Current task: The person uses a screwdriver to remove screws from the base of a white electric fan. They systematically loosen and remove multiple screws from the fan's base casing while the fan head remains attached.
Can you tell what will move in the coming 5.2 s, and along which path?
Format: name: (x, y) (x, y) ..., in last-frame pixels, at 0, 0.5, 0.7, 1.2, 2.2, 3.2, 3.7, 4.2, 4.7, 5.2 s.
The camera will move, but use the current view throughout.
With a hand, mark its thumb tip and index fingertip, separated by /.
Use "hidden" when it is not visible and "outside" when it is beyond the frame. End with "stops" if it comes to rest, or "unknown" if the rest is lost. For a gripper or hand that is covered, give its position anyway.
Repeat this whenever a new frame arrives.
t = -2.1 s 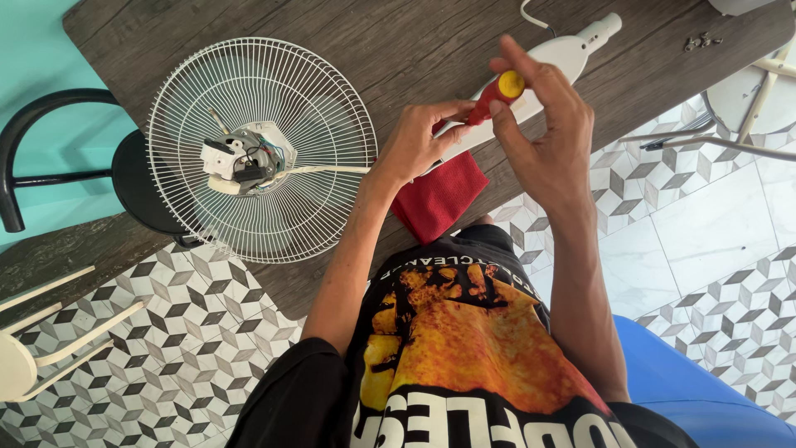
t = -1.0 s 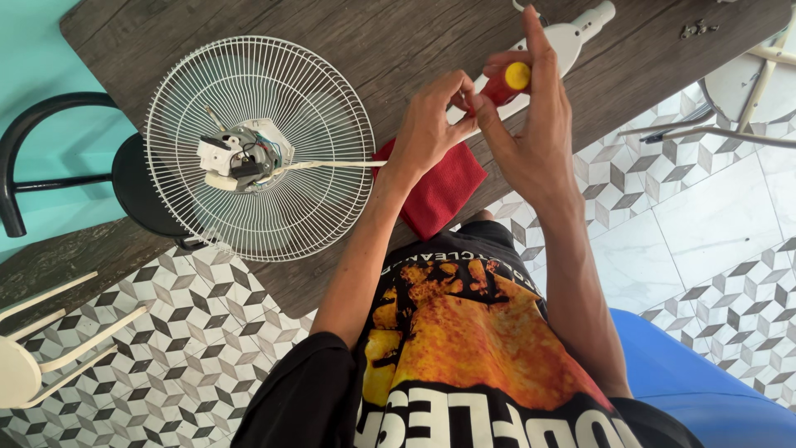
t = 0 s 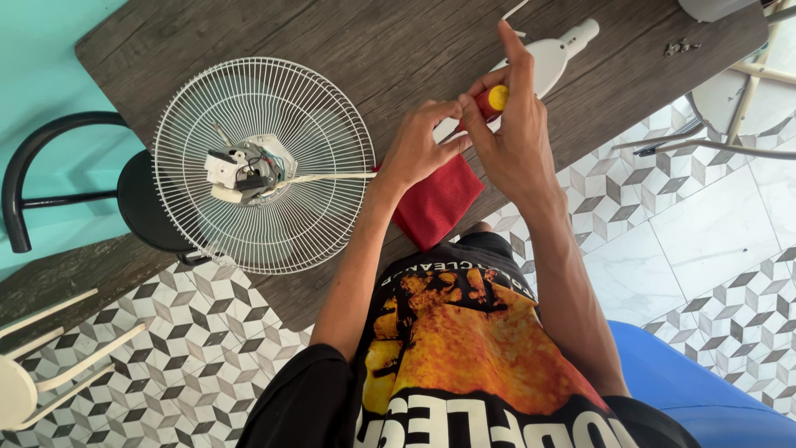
red screwdriver with yellow cap: (486, 106) (486, 109) (484, 110) (479, 104) (483, 98) (485, 98) (477, 91) (482, 88) stops
white fan base casing: (500, 80) (504, 80) (502, 82) (497, 115) (493, 115) (491, 115) (485, 112) (484, 109) (487, 103) (492, 99)
left hand: (473, 141)/(466, 118) (471, 142)/(462, 113) (467, 137)/(461, 121) (465, 134)/(458, 118) (464, 129)/(461, 109) (467, 130)/(466, 113) (466, 122)/(456, 104) (465, 114)/(454, 88) (471, 121)/(456, 92) (472, 121)/(467, 88)
right hand: (465, 99)/(508, 33) (460, 107)/(505, 27) (451, 103)/(508, 31) (450, 104)/(499, 35) (452, 98)/(494, 34) (457, 97)/(500, 37) (449, 96)/(499, 32) (452, 95)/(496, 33) (458, 91)/(495, 30) (458, 88)/(497, 26)

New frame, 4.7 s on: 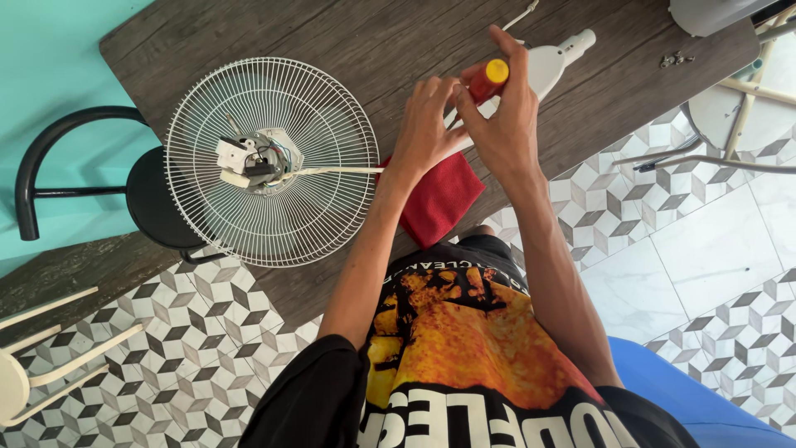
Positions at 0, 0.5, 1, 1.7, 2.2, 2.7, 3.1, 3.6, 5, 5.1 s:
red screwdriver with yellow cap: (481, 86) (471, 97) (550, 99) (671, 66) (758, 68) outside outside outside outside outside
white fan base casing: (489, 108) (494, 104) (495, 103) (514, 104) (514, 104) (514, 104) (514, 104) (514, 104) (508, 113) (507, 113)
small metal screw: hidden hidden (454, 134) (480, 128) (523, 98) (704, 66) (696, 73) hidden hidden hidden
left hand: (472, 123)/(458, 94) (473, 123)/(468, 90) (457, 165)/(427, 110) (484, 128)/(481, 119) (518, 100)/(511, 92) (705, 65)/(700, 61) (698, 75)/(695, 63) (609, 85)/(579, 41) (511, 143)/(489, 94) (511, 144)/(489, 94)
right hand: (458, 91)/(496, 33) (459, 88)/(497, 30) (569, 67)/(619, 27) (668, 90)/(682, 80) (712, 113)/(716, 119) (743, 112)/(739, 120) (723, 114)/(719, 123) (653, 109)/(653, 120) (574, 97)/(575, 46) (574, 95)/(564, 48)

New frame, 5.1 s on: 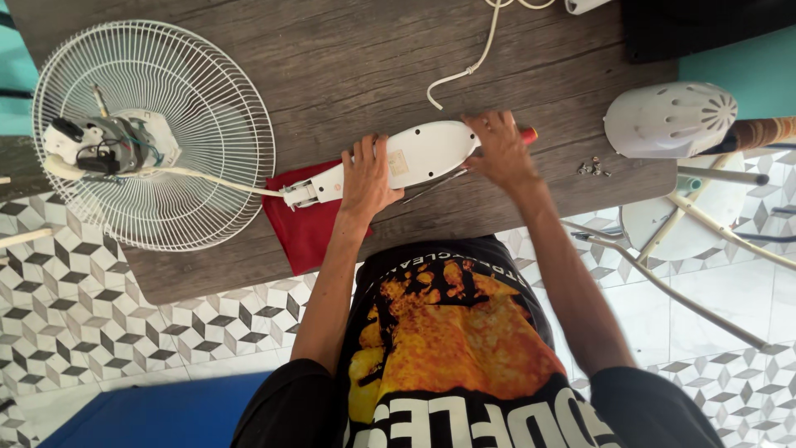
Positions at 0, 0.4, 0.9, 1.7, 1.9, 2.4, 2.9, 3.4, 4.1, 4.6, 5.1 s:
red screwdriver with yellow cap: (470, 164) (470, 164) (470, 164) (470, 164) (476, 213) (492, 209) (553, 210) (564, 106) (564, 93) (433, 181) (414, 272)
white fan base casing: (400, 161) (395, 163) (394, 165) (392, 168) (391, 169) (396, 169) (392, 168) (389, 168) (388, 170) (382, 170) (380, 176)
left hand: (400, 191)/(383, 137) (409, 191)/(389, 134) (416, 192)/(391, 136) (419, 192)/(401, 132) (437, 192)/(412, 130) (435, 190)/(423, 131) (435, 190)/(435, 128) (451, 182)/(452, 132) (453, 185)/(448, 122) (402, 197)/(389, 137) (403, 198)/(389, 146)
right hand: (465, 164)/(464, 116) (464, 164)/(459, 123) (455, 180)/(443, 121) (503, 165)/(528, 136) (493, 232)/(504, 206) (493, 228)/(501, 214) (535, 222)/(543, 221) (495, 127)/(506, 146) (495, 127)/(501, 144) (511, 218)/(515, 196) (510, 286)/(516, 259)

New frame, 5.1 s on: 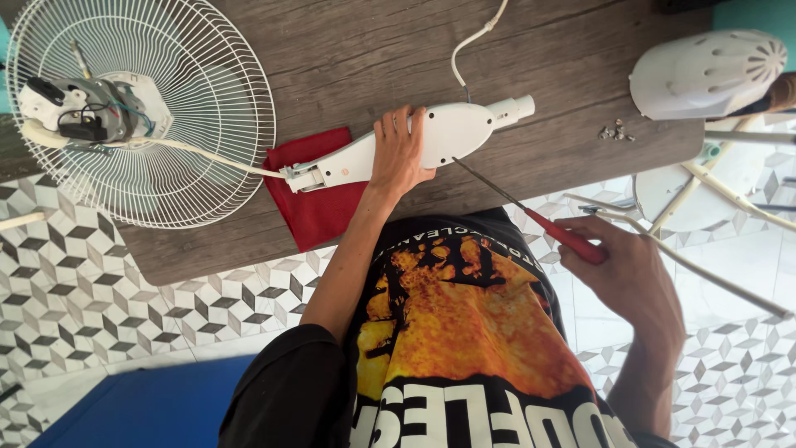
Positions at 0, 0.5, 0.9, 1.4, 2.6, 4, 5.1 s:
red screwdriver with yellow cap: (542, 221) (499, 229) (471, 213) (479, 225) (513, 228) (508, 198) (495, 200)
left hand: (432, 168)/(421, 110) (429, 163)/(420, 107) (427, 160)/(421, 104) (426, 160)/(418, 102) (413, 167)/(417, 106) (421, 164)/(422, 97) (427, 163)/(422, 98)
right hand: (562, 254)/(566, 227) (514, 255)/(518, 230) (484, 215)/(499, 209) (500, 216)/(532, 229) (511, 219)/(537, 196) (532, 174)/(563, 181) (524, 194)/(550, 169)

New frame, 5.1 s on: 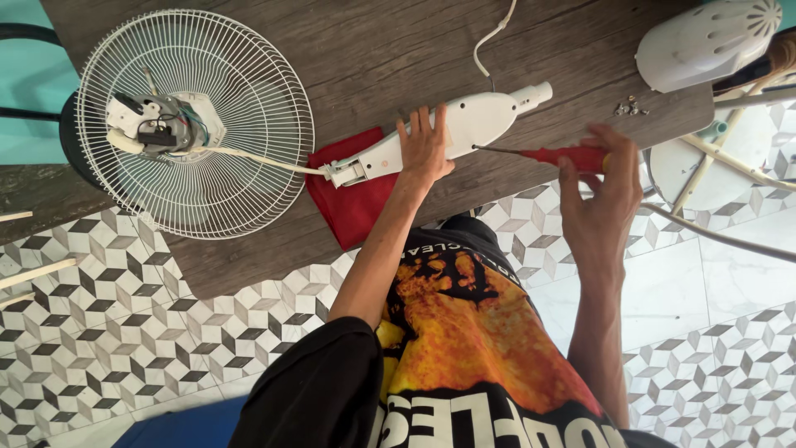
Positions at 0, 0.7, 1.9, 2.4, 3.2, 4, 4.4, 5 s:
red screwdriver with yellow cap: (547, 156) (535, 185) (542, 186) (538, 189) (546, 187) (539, 190) (533, 194) (544, 195)
right hand: (565, 161)/(589, 130) (546, 215)/(556, 199) (563, 192)/(579, 204) (565, 203)/(574, 217) (541, 209)/(583, 174) (552, 204)/(576, 187) (561, 214)/(579, 203) (551, 212)/(584, 180)

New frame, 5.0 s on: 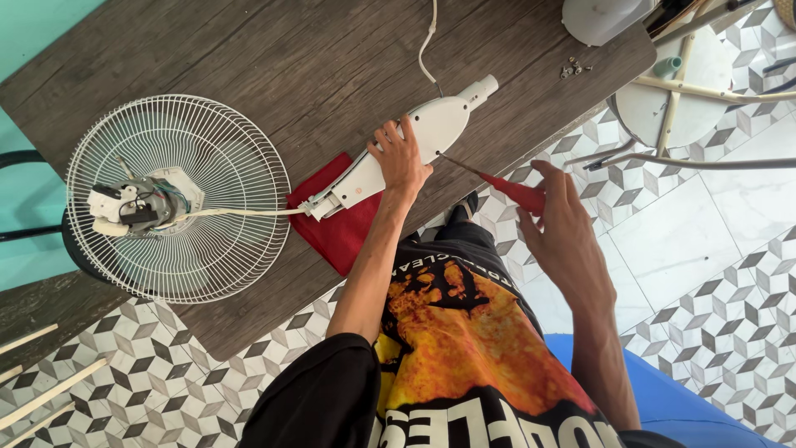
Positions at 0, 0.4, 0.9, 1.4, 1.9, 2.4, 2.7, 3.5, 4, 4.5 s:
red screwdriver with yellow cap: (500, 184) (497, 185) (497, 180) (499, 182) (499, 175) (498, 176) (498, 177) (510, 175) (563, 118) (559, 104)
white fan base casing: (402, 149) (402, 148) (402, 148) (403, 148) (403, 146) (402, 148) (401, 151) (399, 151) (392, 162) (392, 165)
left hand: (426, 168)/(403, 118) (425, 164)/(403, 117) (426, 166)/(403, 117) (424, 166)/(403, 116) (426, 165)/(403, 117) (424, 164)/(402, 116) (425, 166)/(402, 118) (430, 169)/(406, 111) (444, 153)/(429, 109) (447, 159)/(435, 113)
right hand: (511, 199)/(533, 159) (518, 198)/(541, 174) (515, 202)/(526, 171) (512, 202)/(532, 159) (518, 201)/(532, 155) (514, 203)/(521, 170) (528, 185)/(544, 170) (525, 197)/(538, 176) (584, 122)/(606, 104) (580, 106)/(602, 83)

